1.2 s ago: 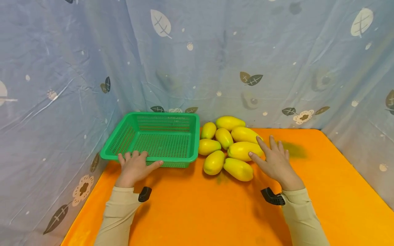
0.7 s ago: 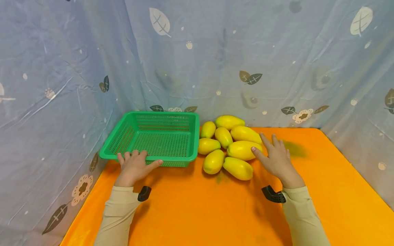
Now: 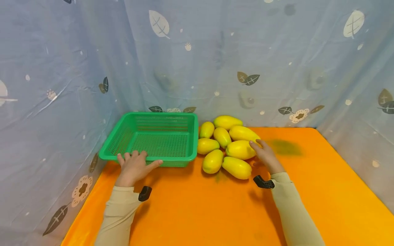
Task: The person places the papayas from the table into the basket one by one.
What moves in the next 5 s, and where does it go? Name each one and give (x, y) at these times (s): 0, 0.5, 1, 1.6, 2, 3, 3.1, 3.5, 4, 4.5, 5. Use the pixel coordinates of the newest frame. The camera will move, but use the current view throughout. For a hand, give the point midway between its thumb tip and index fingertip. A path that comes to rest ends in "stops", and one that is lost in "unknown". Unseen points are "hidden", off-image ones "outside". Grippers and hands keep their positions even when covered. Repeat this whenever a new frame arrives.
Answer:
yellow papaya: (242, 150) (241, 150) (241, 151) (242, 146) (199, 121) (157, 138) (154, 135) (147, 132) stops
right hand: (255, 140) (252, 142) (251, 142) (252, 133) (211, 109) (172, 133) (172, 134) (181, 123) (240, 118) (236, 162) (236, 163)

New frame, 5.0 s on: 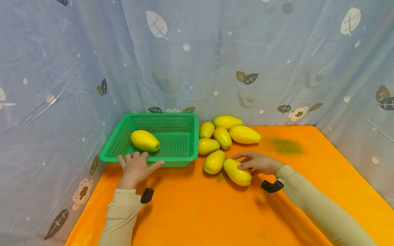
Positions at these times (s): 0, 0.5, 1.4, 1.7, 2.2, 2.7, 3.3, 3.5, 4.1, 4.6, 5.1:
yellow papaya: (237, 172) (224, 127) (170, 145) (167, 149) stops
yellow papaya: (244, 135) (244, 135) (244, 135) (244, 135) (244, 135) (244, 135) (244, 135) (243, 133) (241, 135) (248, 125) (209, 115)
right hand: (236, 162) (226, 118) (170, 138) (169, 141) (193, 121) (257, 117) (262, 128) (258, 129) (252, 132) (258, 121) (221, 108)

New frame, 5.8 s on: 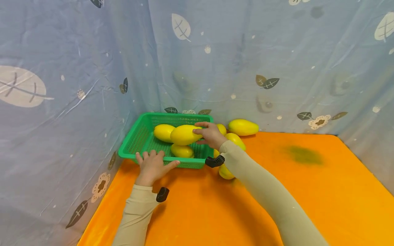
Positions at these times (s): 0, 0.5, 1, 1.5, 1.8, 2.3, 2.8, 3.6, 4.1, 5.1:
yellow papaya: (187, 135) (185, 138) (192, 143) stops
yellow papaya: (236, 141) (236, 141) (236, 141) (236, 141) (236, 141) (236, 141) (232, 142) (223, 117) (191, 127) (166, 145)
right hand: (195, 128) (193, 129) (232, 118) (267, 126) (264, 131) (251, 133) (236, 139) (228, 113) (195, 124) (213, 116)

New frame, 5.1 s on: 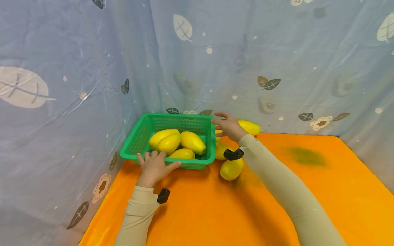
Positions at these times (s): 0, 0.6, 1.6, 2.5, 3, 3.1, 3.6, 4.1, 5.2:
yellow papaya: (231, 169) (231, 169) (230, 170) (237, 145) (200, 133) (194, 137) (181, 140) stops
right hand: (214, 117) (252, 119) (235, 160) (242, 135) (205, 123) (199, 127) (195, 134) (201, 129) (238, 129)

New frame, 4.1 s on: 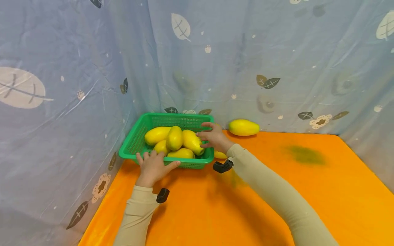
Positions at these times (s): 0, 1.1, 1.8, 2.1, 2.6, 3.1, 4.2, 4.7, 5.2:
yellow papaya: (220, 154) (220, 154) (223, 152) (222, 154) (223, 153) (232, 125) (190, 140) stops
right hand: (200, 129) (237, 128) (223, 145) (221, 148) (222, 145) (234, 118) (192, 133) (198, 130) (228, 113)

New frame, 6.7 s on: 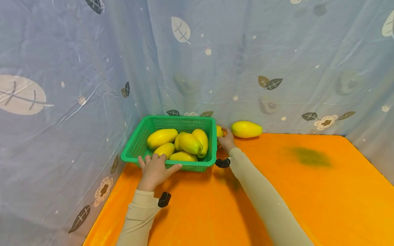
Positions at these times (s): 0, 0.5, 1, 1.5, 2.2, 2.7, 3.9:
yellow papaya: (219, 133) (220, 132) (221, 133) (223, 113) (192, 124) (187, 127) (187, 127)
right hand: (220, 132) (220, 130) (224, 128) (227, 108) (202, 124) (203, 124) (253, 123)

